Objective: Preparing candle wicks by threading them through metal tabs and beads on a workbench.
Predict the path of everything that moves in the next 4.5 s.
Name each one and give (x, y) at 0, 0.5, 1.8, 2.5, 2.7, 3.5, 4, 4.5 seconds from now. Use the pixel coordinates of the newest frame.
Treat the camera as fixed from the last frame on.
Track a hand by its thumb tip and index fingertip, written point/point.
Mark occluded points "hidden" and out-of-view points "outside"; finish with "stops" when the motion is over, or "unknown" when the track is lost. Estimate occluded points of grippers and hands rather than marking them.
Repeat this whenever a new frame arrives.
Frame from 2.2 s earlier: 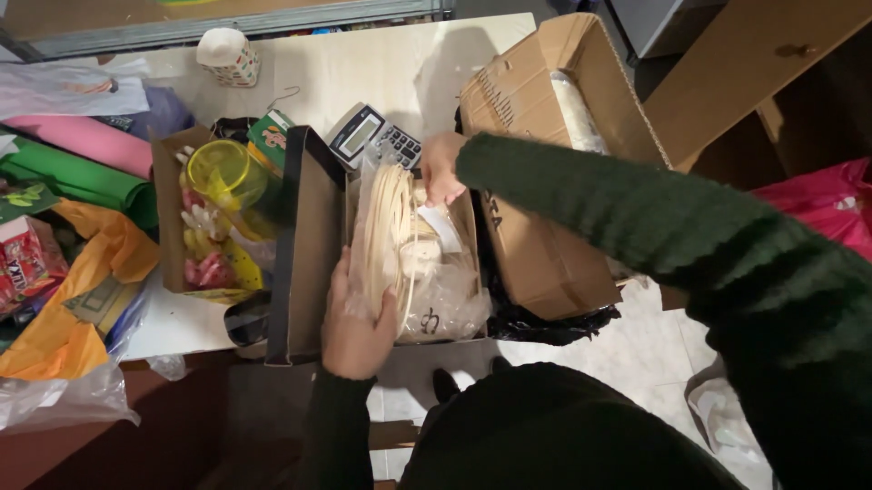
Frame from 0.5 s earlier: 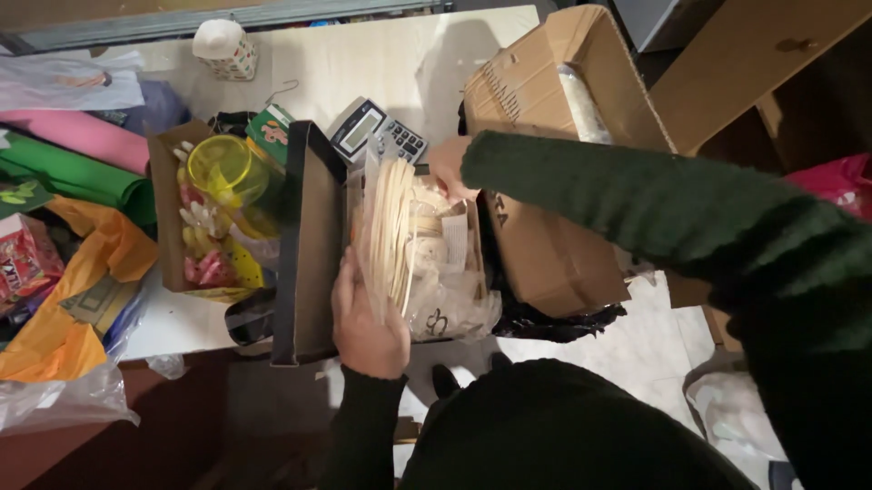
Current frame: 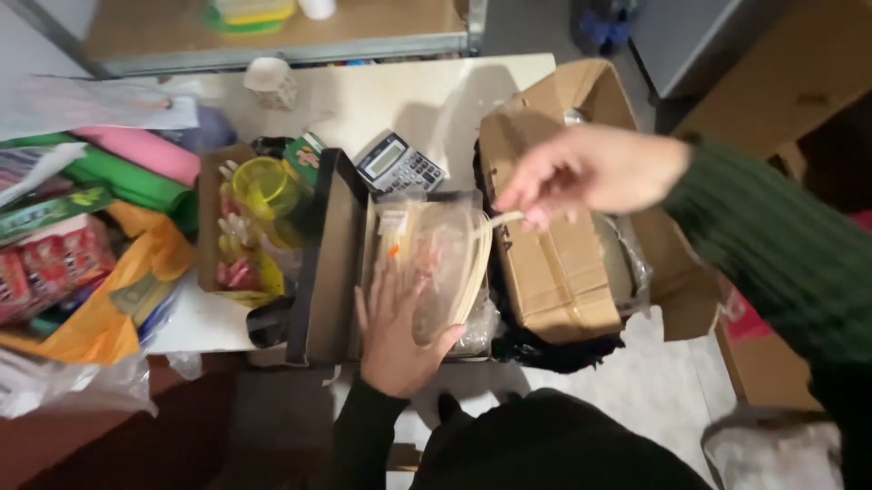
clear plastic bag of long cream wicks: (433, 265) (476, 324) hidden hidden hidden hidden hidden hidden
short white wick piece: (504, 218) (606, 464) outside outside outside outside outside outside
left hand: (468, 329)/(423, 278) (607, 489)/(602, 489) outside outside outside outside outside outside
right hand: (536, 214)/(513, 209) (617, 439)/(564, 425) outside outside outside outside outside outside

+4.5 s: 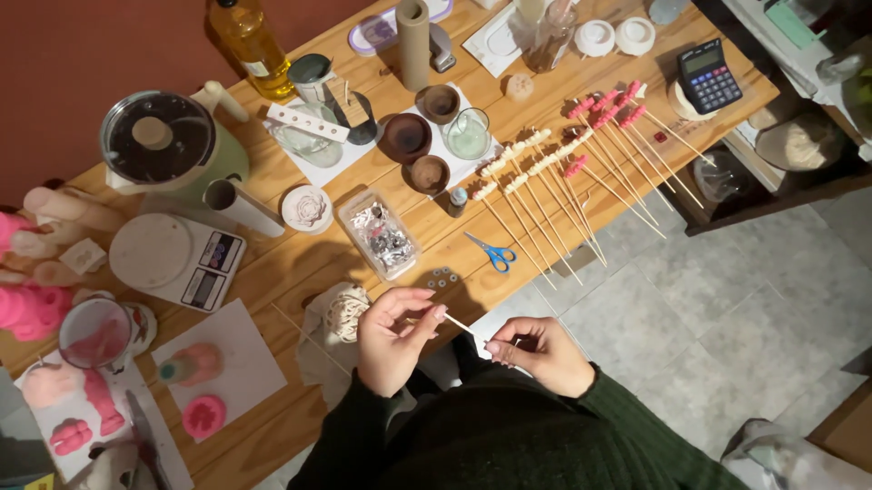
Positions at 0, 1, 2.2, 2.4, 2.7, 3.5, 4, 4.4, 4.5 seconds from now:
short white wick piece: (461, 324) (566, 330) (520, 317) (465, 334) (425, 346) (451, 300) (423, 300) stops
left hand: (443, 313)/(430, 295) (452, 147)/(446, 147) (431, 254)/(432, 250) (457, 334)/(451, 330) (425, 343)/(416, 341) (374, 340)/(367, 334) (358, 359)/(372, 359) (349, 368)/(362, 399) (363, 378)/(354, 400)
right hand: (491, 350)/(492, 351) (545, 340)/(541, 332) (516, 334)/(512, 325) (475, 352)/(471, 332) (432, 371)/(436, 361) (465, 322)/(468, 314) (433, 315)/(437, 303) (453, 314)/(461, 307) (441, 316)/(445, 307)

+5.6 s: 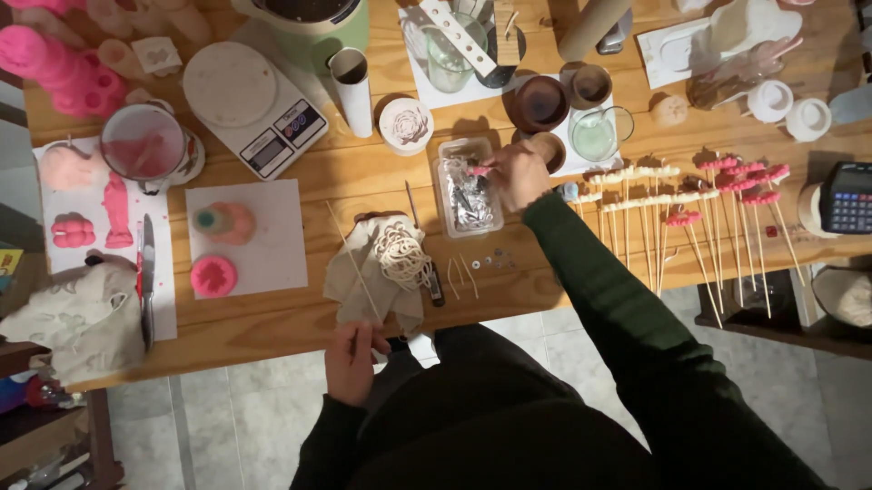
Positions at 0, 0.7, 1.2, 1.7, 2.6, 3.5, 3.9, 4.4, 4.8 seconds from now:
clear plastic container of metal tabs and wick bits: (469, 188) (469, 188) (469, 188) (469, 188) (462, 189) (475, 335) (453, 476) outside outside
left hand: (365, 327)/(380, 328) (379, 314)/(391, 321) (453, 208)/(449, 207) (467, 217)/(460, 229) (450, 203)/(456, 196) (473, 312)/(489, 276) (492, 444)/(509, 410) (510, 463)/(514, 449) (496, 485)/(535, 428)
right hand: (495, 174)/(489, 165) (477, 167)/(484, 163) (505, 292)/(512, 290) (512, 298)/(514, 292) (493, 252)/(504, 250) (539, 368)/(541, 350) (485, 483)/(482, 450) outside/(516, 483) outside

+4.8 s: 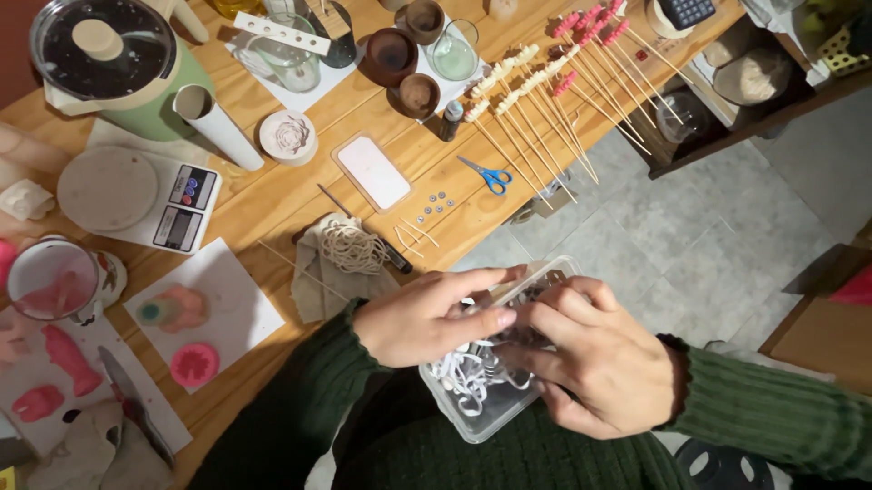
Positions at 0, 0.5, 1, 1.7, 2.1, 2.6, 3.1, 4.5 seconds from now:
clear plastic container of metal tabs and wick bits: (488, 357) (496, 348) (501, 349) (501, 347) (501, 347) (490, 353) (491, 300) (485, 337)
left hand: (502, 328)/(517, 275) (472, 350)/(511, 255) (489, 353)/(511, 255) (484, 353)/(512, 265) (476, 357)/(510, 275) (487, 342)/(505, 271) (483, 311)/(463, 231) (474, 333)/(466, 285)
right hand: (555, 389)/(511, 353) (583, 366)/(546, 340) (536, 350)/(513, 309) (513, 290)/(530, 309) (526, 317)/(536, 319) (503, 291)/(519, 298) (557, 260)/(559, 223) (478, 292)/(468, 291)

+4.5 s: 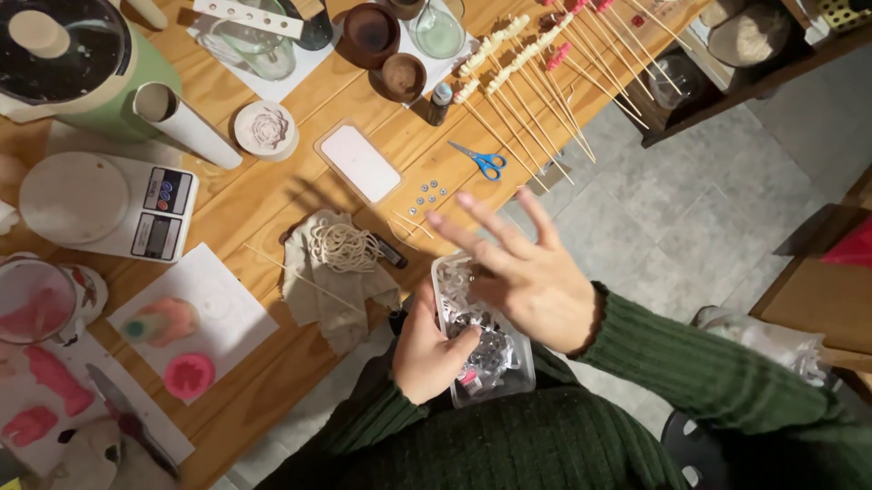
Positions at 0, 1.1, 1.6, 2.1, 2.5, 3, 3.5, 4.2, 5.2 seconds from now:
clear plastic container of metal tabs and wick bits: (482, 333) (457, 343) (456, 350) (452, 353) (459, 347) (455, 340) (407, 236) (364, 163) (369, 149)
left hand: (471, 330)/(460, 280) (461, 346)/(453, 309) (457, 345)/(469, 304) (455, 354)/(469, 320) (464, 349)/(469, 310) (475, 316)/(471, 297) (394, 238)/(395, 210) (357, 187)/(342, 167) (443, 300)/(450, 286)
right hand: (473, 290)/(462, 289) (494, 298)/(509, 305) (473, 299)/(486, 312) (476, 316)/(475, 301) (493, 305)/(504, 309) (488, 262)/(488, 263) (486, 236)/(480, 230) (404, 182)/(403, 182) (459, 286)/(459, 286)

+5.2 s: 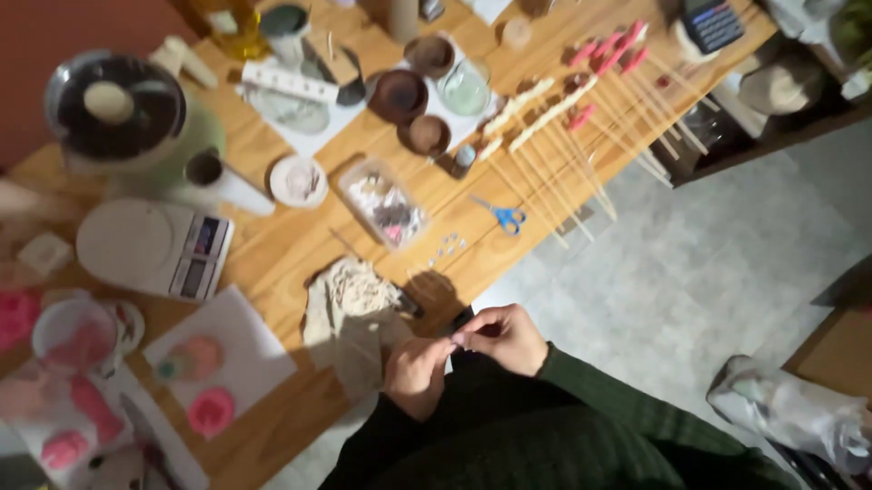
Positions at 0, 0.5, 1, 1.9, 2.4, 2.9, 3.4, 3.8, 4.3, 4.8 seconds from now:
short white wick piece: (425, 270) (425, 270) (430, 264) (433, 266) (445, 292) (438, 345) (465, 335) (459, 360) (473, 346) (482, 328)
left hand: (446, 354)/(454, 341) (420, 361)/(425, 359) (387, 356)/(384, 351) (394, 348)/(388, 343) (420, 353)/(421, 348) (435, 364)/(439, 360) (438, 377)/(441, 370) (458, 373)/(453, 367) (475, 351)/(471, 350) (480, 320)/(464, 315)
right hand: (462, 342)/(462, 341) (464, 302)/(463, 300) (437, 288)/(442, 282) (456, 285)/(466, 277) (452, 308)/(458, 302) (476, 324)/(467, 317) (489, 298)/(481, 304) (469, 359)/(472, 351) (468, 347)/(470, 338) (479, 308)/(480, 309)

